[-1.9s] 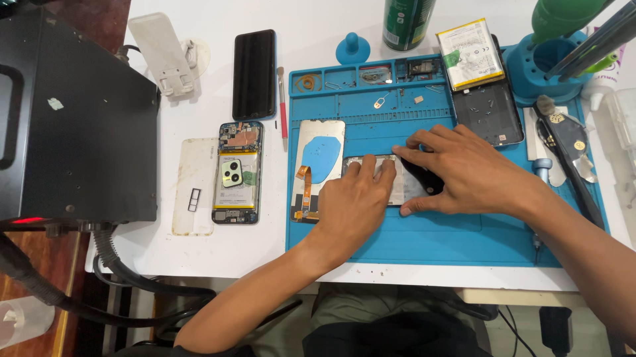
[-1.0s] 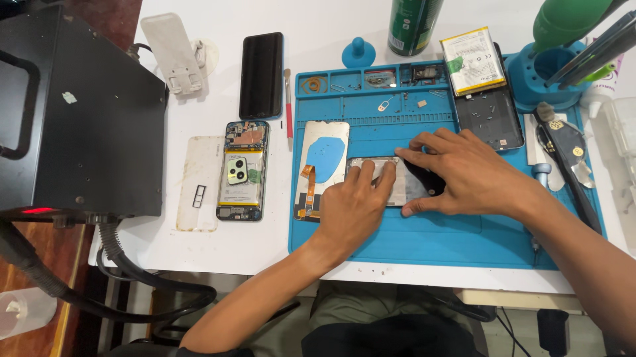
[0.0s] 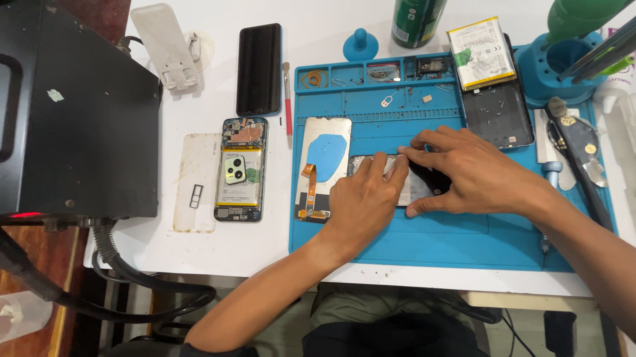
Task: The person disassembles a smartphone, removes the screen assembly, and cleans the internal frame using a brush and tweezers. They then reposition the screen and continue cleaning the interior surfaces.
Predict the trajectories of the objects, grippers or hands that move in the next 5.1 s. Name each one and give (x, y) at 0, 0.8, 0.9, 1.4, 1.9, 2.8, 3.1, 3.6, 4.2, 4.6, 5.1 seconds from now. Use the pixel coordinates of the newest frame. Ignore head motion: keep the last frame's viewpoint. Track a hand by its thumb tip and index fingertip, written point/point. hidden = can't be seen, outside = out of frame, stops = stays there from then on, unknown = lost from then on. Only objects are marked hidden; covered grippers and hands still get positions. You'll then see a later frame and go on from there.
metal tweezers: hidden hidden hidden hidden hidden hidden hidden hidden hidden (389, 155) (376, 137)
left hand: (388, 181)/(397, 157) (386, 183)/(397, 155) (384, 183)/(397, 156) (381, 184)/(393, 159) (378, 180)/(393, 157) (379, 178)/(391, 158) (383, 181)/(397, 159) (382, 181)/(396, 157) (380, 184)/(391, 163) (381, 179)/(398, 155) (389, 175)/(374, 141)
right hand: (409, 220)/(403, 151) (411, 220)/(403, 151) (410, 222)/(402, 152) (412, 220)/(403, 152) (412, 221)/(401, 150) (411, 222)/(403, 149) (411, 222)/(403, 150) (411, 222)/(404, 152) (410, 222)/(404, 147) (409, 224)/(403, 150) (402, 169)/(404, 150)

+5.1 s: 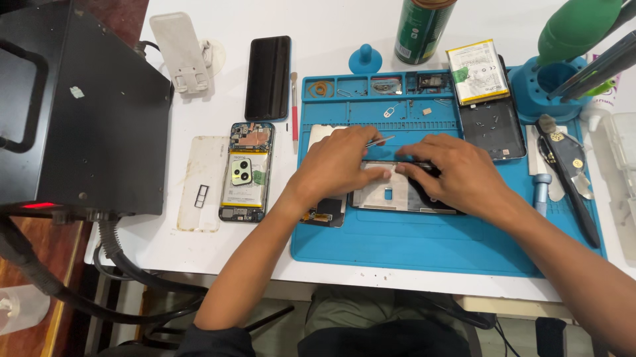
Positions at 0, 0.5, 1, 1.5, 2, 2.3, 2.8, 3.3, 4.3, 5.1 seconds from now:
metal tweezers: (378, 142) (375, 153) (374, 118) (395, 138) (399, 146) (393, 145) (388, 147) (384, 163) (384, 156) (382, 179)
left hand: (388, 178)/(376, 146) (388, 185)/(374, 162) (374, 131)/(381, 118) (396, 150)/(403, 132) (338, 207)/(342, 150) (342, 210)/(343, 158) (345, 211)/(344, 157) (346, 209)/(348, 157) stops
right hand: (401, 173)/(403, 155) (408, 160)/(416, 157) (423, 148)/(422, 138) (400, 173)/(395, 152) (370, 159)/(378, 155) (367, 159)/(375, 156) (362, 160)/(370, 156) (361, 177)/(363, 173) (360, 176)/(364, 170) (360, 201)/(363, 196)

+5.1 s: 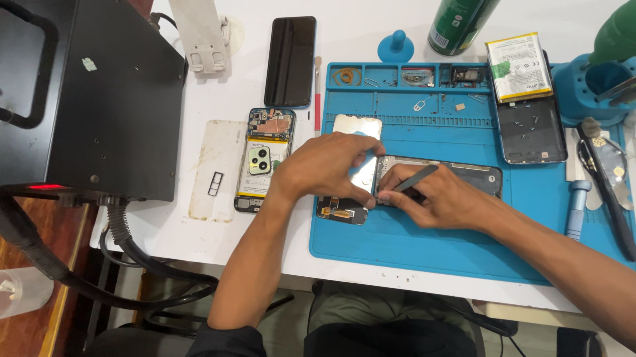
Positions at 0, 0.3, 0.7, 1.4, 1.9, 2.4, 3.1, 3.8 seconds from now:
metal tweezers: (410, 180) (410, 180) (408, 175) (402, 162) (414, 134) (415, 150) (418, 136) (412, 144)
left hand: (370, 206)/(375, 156) (378, 176)/(375, 156) (378, 178)/(376, 156) (378, 168)/(376, 158) (374, 156)/(377, 157) (373, 157)/(378, 156) (373, 157)/(375, 157) (379, 157)/(381, 156)
right hand: (385, 203)/(388, 198) (383, 203)/(384, 198) (388, 204)/(388, 200) (383, 189)/(387, 183) (388, 160)/(392, 162) (388, 169)/(388, 168) (389, 155)/(393, 159) (383, 159)/(387, 163)

